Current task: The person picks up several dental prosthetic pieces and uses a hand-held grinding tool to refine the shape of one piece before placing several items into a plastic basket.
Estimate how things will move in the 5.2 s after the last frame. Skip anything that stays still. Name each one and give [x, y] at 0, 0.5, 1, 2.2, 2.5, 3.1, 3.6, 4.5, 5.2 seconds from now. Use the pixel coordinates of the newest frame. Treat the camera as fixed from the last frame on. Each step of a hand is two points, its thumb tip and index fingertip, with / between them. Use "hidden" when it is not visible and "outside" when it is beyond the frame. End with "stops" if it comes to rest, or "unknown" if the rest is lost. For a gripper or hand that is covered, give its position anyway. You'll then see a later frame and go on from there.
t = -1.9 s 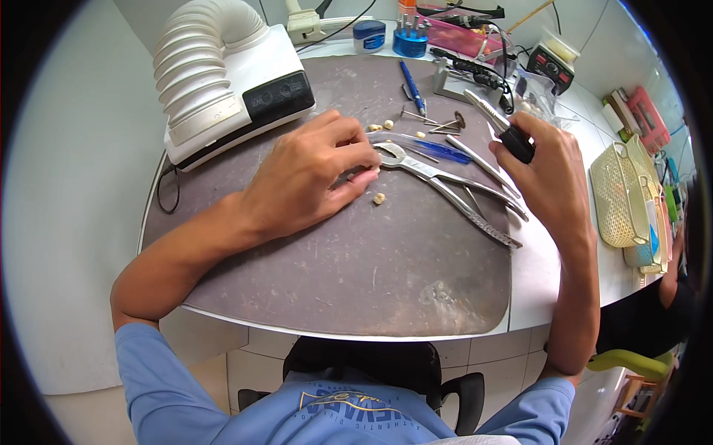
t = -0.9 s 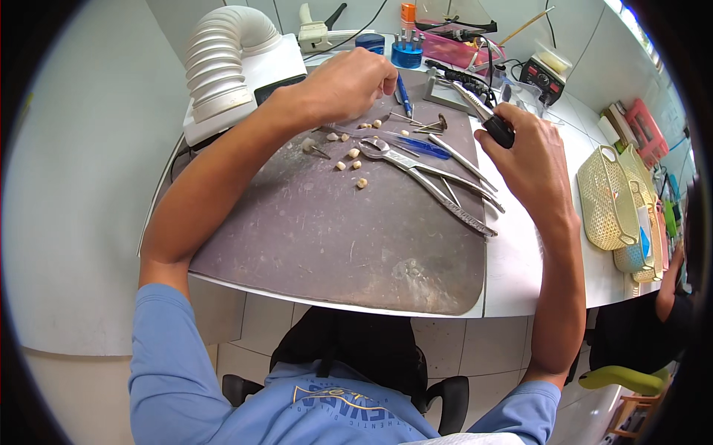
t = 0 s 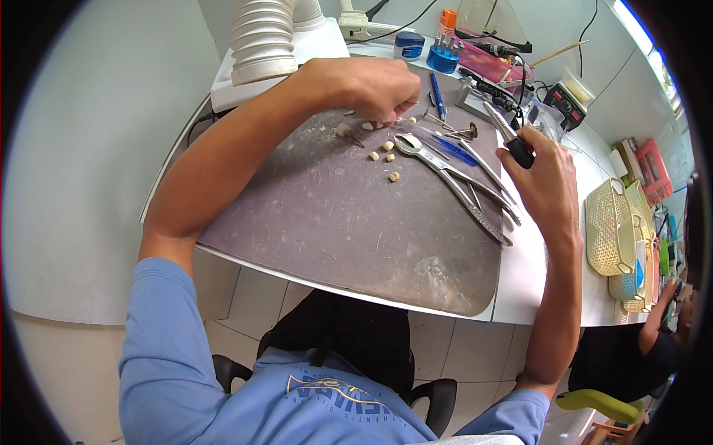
black and silver rotary grinding handpiece: [515, 145] [513, 146] [492, 122] [507, 130] [516, 131] [518, 129] [497, 168] [474, 171] [476, 164]
small grinding bur: hidden hidden hidden hidden hidden hidden [451, 136] [417, 122] [417, 113]
left hand: [386, 120]/[386, 112] [450, 131]/[445, 123] [449, 115]/[450, 108] outside outside/[481, 426] [468, 360]/[518, 305] [456, 150]/[463, 142] [419, 114]/[430, 119] [415, 113]/[426, 114]
right hand: [503, 152]/[517, 150] [504, 154]/[517, 149] [486, 134]/[499, 131] [491, 134]/[509, 121] [504, 133]/[523, 131] [509, 135]/[525, 135] [468, 161]/[487, 140] [448, 175]/[466, 152] [456, 166]/[466, 141]

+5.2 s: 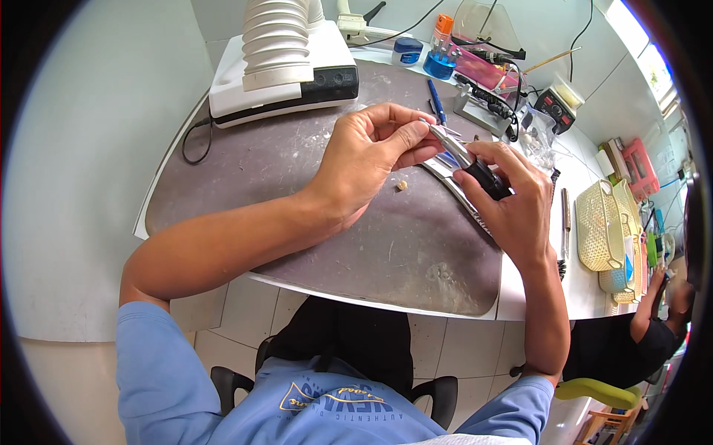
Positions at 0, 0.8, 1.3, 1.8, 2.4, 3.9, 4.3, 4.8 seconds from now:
black and silver rotary grinding handpiece: [480, 172] [479, 156] [474, 143] [498, 164] [496, 320] [509, 331] [543, 327] [496, 215]
small grinding bur: [426, 123] [418, 117] [407, 100] [412, 111] [382, 375] hidden hidden hidden
left hand: [425, 124]/[434, 125] [422, 140]/[416, 127] [534, 207]/[529, 192] [534, 217]/[532, 189] [520, 289]/[566, 290] [344, 192]/[363, 181] [401, 183]/[415, 178] [356, 170]/[366, 162]
right hand: [461, 175]/[471, 151] [466, 161]/[475, 137] [457, 156]/[472, 128] [473, 162]/[479, 146] [493, 318]/[393, 330] [519, 261]/[526, 260] [527, 257]/[538, 259] [440, 172]/[451, 167]

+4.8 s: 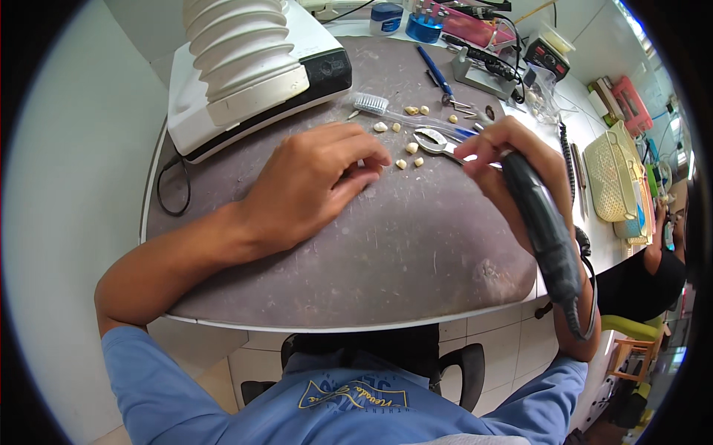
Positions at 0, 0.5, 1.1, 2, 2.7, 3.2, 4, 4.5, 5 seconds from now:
black and silver rotary grinding handpiece: [535, 209] [488, 190] [467, 183] [469, 220] [489, 196] [482, 195] [477, 186] [479, 196] [469, 196]
small grinding bur: hidden hidden hidden hidden [395, 136] [392, 140] [403, 129] [409, 122] [402, 121]
small ivory dental crown: hidden hidden [392, 159] [343, 162] [332, 149] [331, 148] [358, 147] [355, 147] [353, 144]
left hand: [366, 176]/[378, 166] [377, 165]/[381, 149] [384, 168]/[383, 153] [343, 157]/[338, 145] [331, 147]/[328, 135] [329, 144]/[333, 140] [356, 146]/[363, 141] [354, 148]/[357, 138] [354, 146]/[357, 138]
right hand: [467, 165]/[479, 159] [417, 159]/[436, 146] [388, 169]/[424, 140] [397, 179]/[408, 153] [409, 161]/[400, 143] [406, 154]/[398, 139] [411, 143]/[404, 128] [415, 151]/[427, 137] [407, 150]/[423, 136]

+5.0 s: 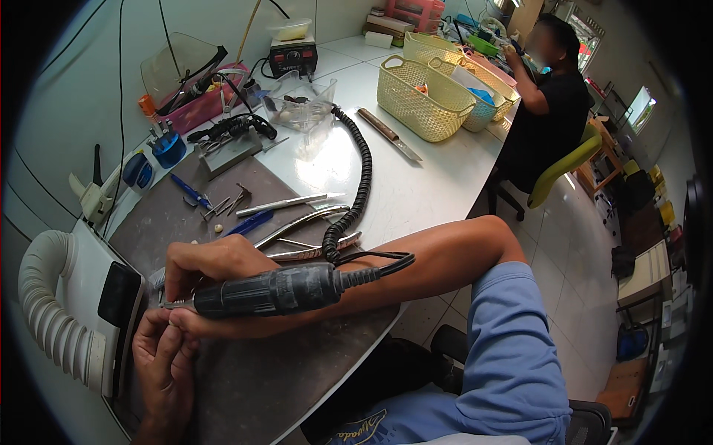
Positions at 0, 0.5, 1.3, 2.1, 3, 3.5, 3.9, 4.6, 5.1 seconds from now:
black and silver rotary grinding handpiece: [258, 295] [259, 304] [267, 308] [269, 316] [270, 320] [264, 323] [267, 323] stops
small grinding bur: [162, 304] [163, 310] [171, 309] [186, 299] [188, 306] stops
small ivory dental crown: [171, 321] [169, 320] [171, 316] [188, 308] stops
left hand: [171, 325]/[172, 313] [168, 322]/[166, 308] [169, 319]/[169, 304] [187, 322]/[192, 301] stops
right hand: [180, 320]/[186, 293] [183, 328]/[182, 298] [189, 329]/[185, 299] [214, 318]/[205, 293] [218, 325]/[206, 300] stops

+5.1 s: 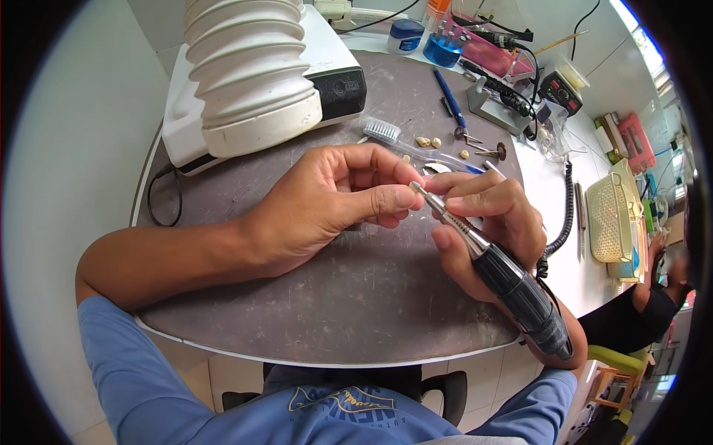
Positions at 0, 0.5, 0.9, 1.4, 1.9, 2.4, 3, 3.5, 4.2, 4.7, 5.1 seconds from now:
black and silver rotary grinding handpiece: [504, 276] [505, 273] [504, 275] [503, 274] [502, 276] [507, 278] [474, 284] [481, 284] [499, 271] [500, 273] [527, 256]
small grinding bur: [416, 186] [418, 184] [415, 185] [416, 185] [417, 183] [421, 181] hidden hidden [419, 178] [418, 179] [446, 164]
small ivory dental crown: [412, 187] [413, 187] [411, 186] [411, 184] [412, 183] [408, 180] [376, 171] [383, 170] [406, 180] [411, 182] [408, 202]
left hand: [415, 198]/[419, 184] [411, 201]/[416, 184] [413, 199]/[417, 183] [412, 198]/[416, 183] [412, 191]/[416, 185] [402, 183]/[405, 180] [378, 171]/[379, 167] [382, 170]/[384, 165] [400, 184]/[409, 175] [408, 192]/[413, 181] [400, 205]/[404, 198]
right hand: [430, 226]/[452, 204] [429, 228]/[452, 199] [429, 227]/[452, 203] [430, 231]/[453, 198] [430, 229]/[454, 198] [423, 222]/[445, 200] [403, 219]/[428, 200] [409, 225]/[444, 201] [422, 221]/[446, 197] [427, 226]/[449, 197] [447, 200]/[467, 176]

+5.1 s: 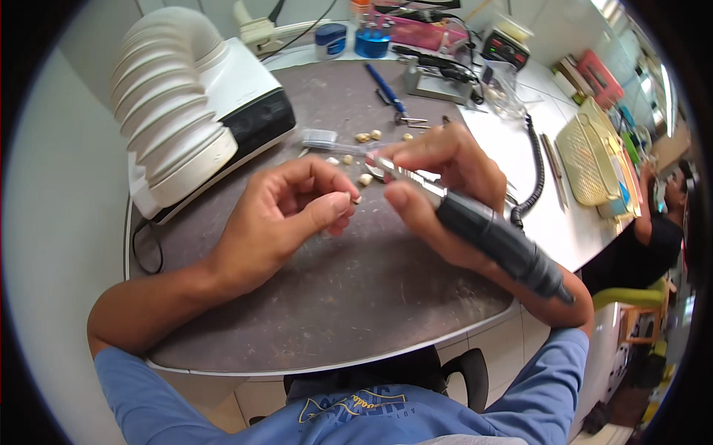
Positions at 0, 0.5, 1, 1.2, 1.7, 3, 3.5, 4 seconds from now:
black and silver rotary grinding handpiece: [474, 225] [569, 168] [535, 176] [529, 184] [531, 198] stops
small grinding bur: [370, 157] [532, 242] [540, 254] [542, 257] [546, 264] stops
small ivory dental crown: [355, 200] hidden hidden hidden [354, 224] stops
left hand: [348, 205]/[353, 197] [356, 243]/[360, 243] [349, 222]/[355, 216] [344, 221]/[346, 213] [270, 313]/[281, 269] [167, 371]/[152, 316] [158, 344]/[121, 329] [137, 332]/[117, 331]
right hand: [391, 189]/[405, 161] [539, 158]/[536, 169] [532, 198]/[540, 179] [521, 202]/[533, 186] [596, 226]/[596, 224] [604, 231]/[594, 221] [604, 223]/[600, 215] [605, 230]/[605, 221]

